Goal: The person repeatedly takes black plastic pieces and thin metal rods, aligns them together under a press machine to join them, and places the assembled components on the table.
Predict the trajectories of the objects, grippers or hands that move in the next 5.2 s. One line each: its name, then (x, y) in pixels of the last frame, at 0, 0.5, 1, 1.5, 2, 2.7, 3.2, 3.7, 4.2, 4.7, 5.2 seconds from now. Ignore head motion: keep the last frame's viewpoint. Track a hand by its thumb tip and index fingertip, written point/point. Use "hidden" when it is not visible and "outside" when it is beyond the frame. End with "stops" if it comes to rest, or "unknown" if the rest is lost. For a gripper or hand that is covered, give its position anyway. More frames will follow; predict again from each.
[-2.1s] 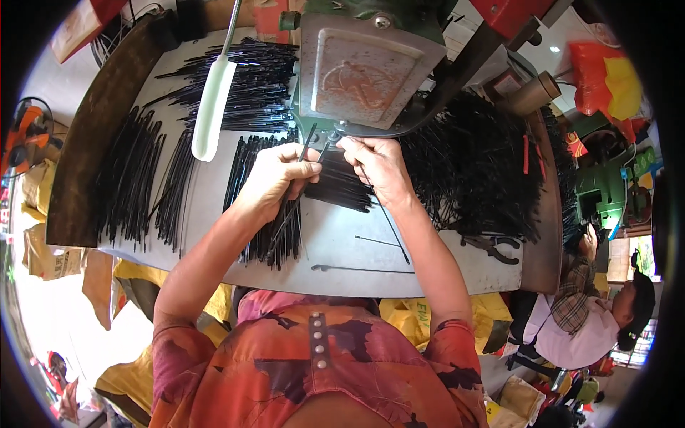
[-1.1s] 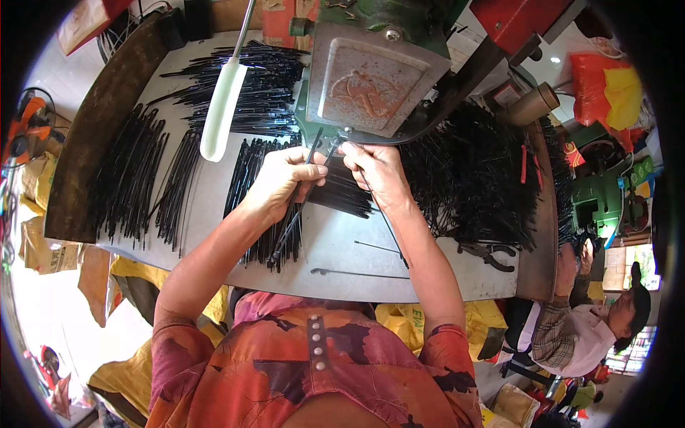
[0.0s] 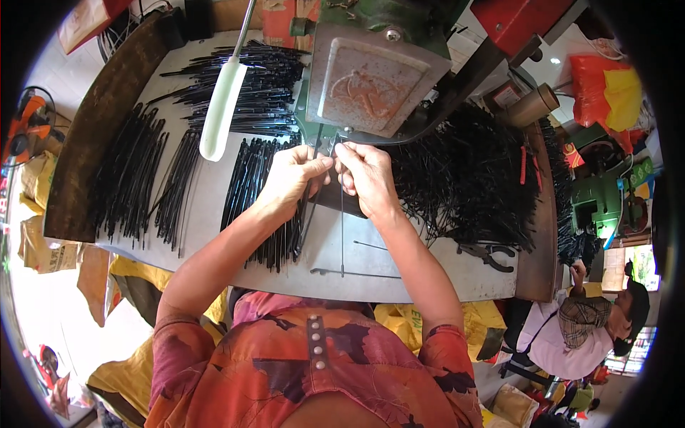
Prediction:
folded black rib assembly: (306, 195) (304, 193) (303, 191) (308, 193) (304, 191) (292, 214) hidden hidden hidden hidden hidden
long thin black rod: (342, 210) (338, 212) (337, 213) (338, 212) (327, 208) hidden hidden hidden hidden hidden hidden
thin hooked wire: hidden hidden hidden hidden (401, 157) (402, 158) (403, 159) (370, 147) stops
left hand: (331, 159)/(317, 170) (330, 157)/(319, 167) (328, 158)/(317, 168) (332, 157)/(325, 165) (326, 158)/(315, 156) (304, 208)/(305, 201) (331, 205)/(328, 198) (308, 153)/(310, 144) (309, 164)/(314, 158) (315, 159)/(317, 152) (315, 152)/(320, 145)
right hand: (340, 147)/(336, 158) (340, 146)/(337, 160) (338, 147)/(336, 158) (339, 147)/(336, 161) (406, 164)/(403, 166) (414, 210)/(411, 207) (413, 161)/(409, 163) (372, 143)/(367, 142) (368, 145)/(366, 143) stops

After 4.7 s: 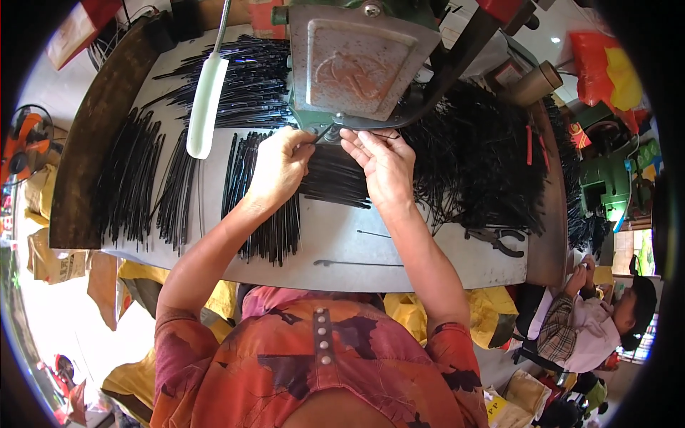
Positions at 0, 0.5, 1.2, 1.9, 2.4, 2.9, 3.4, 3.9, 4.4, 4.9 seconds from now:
black channel strip: (300, 154) (300, 151) (302, 150) (288, 204) (219, 202) (218, 211) hidden hidden hidden hidden
short black strip: hidden hidden hidden (356, 182) (364, 185) (361, 185) (352, 169) (350, 167) (349, 167) (320, 159)
long black channel rib: hidden hidden hidden hidden hidden hidden (287, 155) (292, 153) (290, 149) (295, 178)
left hand: (311, 149)/(314, 141) (311, 141)/(315, 134) (309, 147)/(317, 136) (314, 171)/(313, 173) (218, 154)/(215, 156) (229, 154)/(222, 156) (303, 148)/(309, 135) (306, 144)/(311, 131) (301, 150)/(303, 146) (302, 189)/(291, 199)
right hand: (365, 132)/(363, 128) (364, 132)/(362, 127) (364, 133)/(362, 128) (367, 163)/(366, 161) (366, 155)/(364, 167) (361, 153)/(362, 169) (344, 137)/(346, 152) (343, 134)/(343, 149) (344, 136)/(344, 149) (324, 145)/(319, 156)

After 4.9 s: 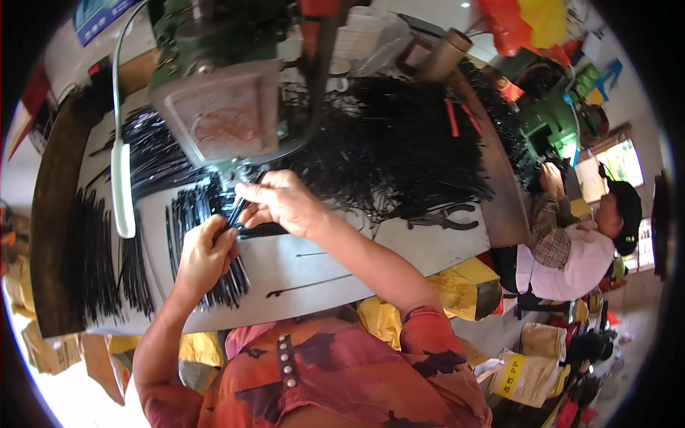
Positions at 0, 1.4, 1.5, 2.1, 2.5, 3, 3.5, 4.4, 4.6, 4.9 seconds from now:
short black strip: (244, 199) (277, 161) (278, 161) (287, 168) (286, 183) hidden hidden hidden hidden hidden
long black channel rib: (227, 223) (222, 176) (224, 177) (224, 176) (230, 180) (234, 232) (229, 232) (230, 231) (229, 233) (237, 228)
long thin black rod: hidden hidden hidden hidden hidden hidden (316, 219) (320, 222) (316, 229) (282, 238)
long thin black rod: hidden hidden hidden hidden hidden hidden (307, 231) (307, 238) (301, 245) (282, 253)
left hand: (235, 231)/(229, 243) (226, 161)/(234, 171) (227, 163)/(235, 172) (225, 166)/(235, 175) (233, 174)/(241, 186) (227, 199)/(229, 198) (242, 193)/(242, 198) (244, 190)/(242, 193) (243, 196)/(237, 208) (249, 190)/(246, 200)
right hand: (243, 185)/(243, 196) (288, 148)/(283, 147) (290, 149)/(283, 147) (313, 158)/(314, 165) (374, 120)/(371, 114) (292, 226)/(291, 219) (266, 172)/(266, 180) (261, 171)/(263, 182) (266, 177)/(269, 186) (257, 176)/(263, 184)

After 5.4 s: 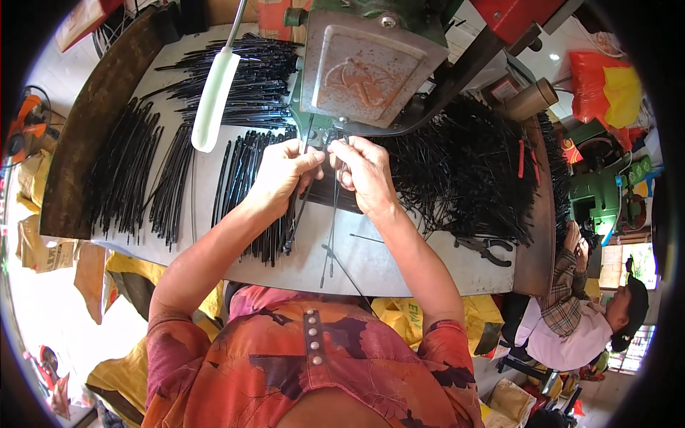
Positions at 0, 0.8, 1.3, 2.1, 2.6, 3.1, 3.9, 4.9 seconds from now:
long thin rod with black hooked tip: (350, 278) (350, 278) (350, 278) (350, 278) (380, 252) (403, 230) (392, 233) (392, 233)
left hand: (323, 153)/(315, 161) (326, 153)/(319, 161) (326, 150)/(320, 159) (288, 133)/(280, 137) (225, 119)/(218, 123) (190, 129)/(178, 125) (167, 155)/(145, 147) (149, 153)/(137, 145)
right hand: (336, 145)/(336, 155) (335, 146)/(336, 158) (334, 143)/(334, 153) (419, 177)/(424, 170) (319, 269)/(342, 245) (346, 212)/(354, 213) (569, 351)/(550, 343) (561, 371)/(549, 360)

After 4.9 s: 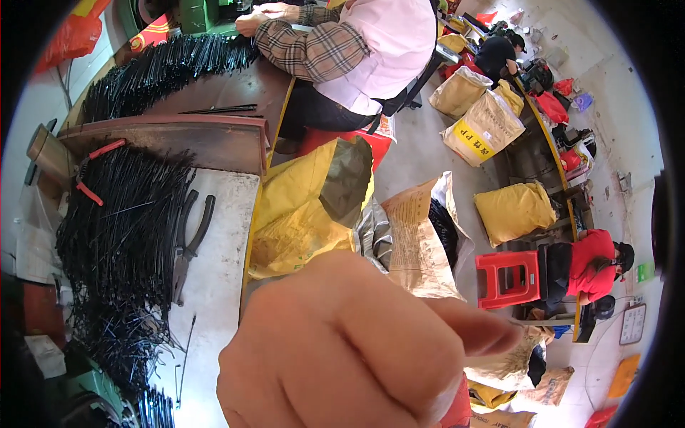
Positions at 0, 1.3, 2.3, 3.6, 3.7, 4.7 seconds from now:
short black strip: hidden hidden hidden (165, 423) (164, 422) (181, 421)
thin hooked wire: hidden hidden hidden (135, 391) (135, 393) (130, 406)
left hand: outside outside outside (157, 421)/(161, 421) (157, 421)/(161, 421) (144, 426)/(139, 423)
right hand: (371, 249)/(305, 307) (436, 378)/outside (159, 371)/(154, 370) (141, 388)/(141, 384) (142, 392)/(142, 387) (134, 405)/(137, 404)

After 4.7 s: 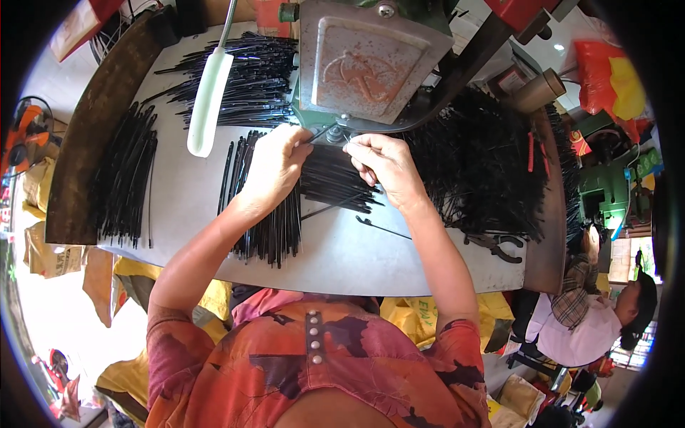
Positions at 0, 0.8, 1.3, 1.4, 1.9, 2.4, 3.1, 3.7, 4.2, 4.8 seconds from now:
black channel strip: (300, 148) (301, 144) (301, 142) (302, 141) (301, 140) (302, 142) (217, 207) hidden hidden hidden
black channel strip: hidden hidden hidden hidden hidden hidden hidden (278, 150) (301, 150) (301, 150)
left hand: (307, 144)/(309, 136) (318, 141)/(322, 134) (316, 137)/(319, 133) (317, 137)/(320, 129) (318, 137)/(321, 132) (314, 139)/(318, 132) (219, 166)/(213, 168) (289, 149)/(288, 132) (312, 151)/(316, 132) (313, 150)/(316, 132)
right hand: (352, 147)/(349, 151) (350, 137)/(343, 145) (349, 135)/(344, 144) (349, 135)/(345, 145) (350, 137)/(345, 145) (349, 139)/(345, 148) (386, 137)/(380, 142) (376, 135)/(375, 133) (373, 132)/(369, 127) (373, 132)/(370, 125)

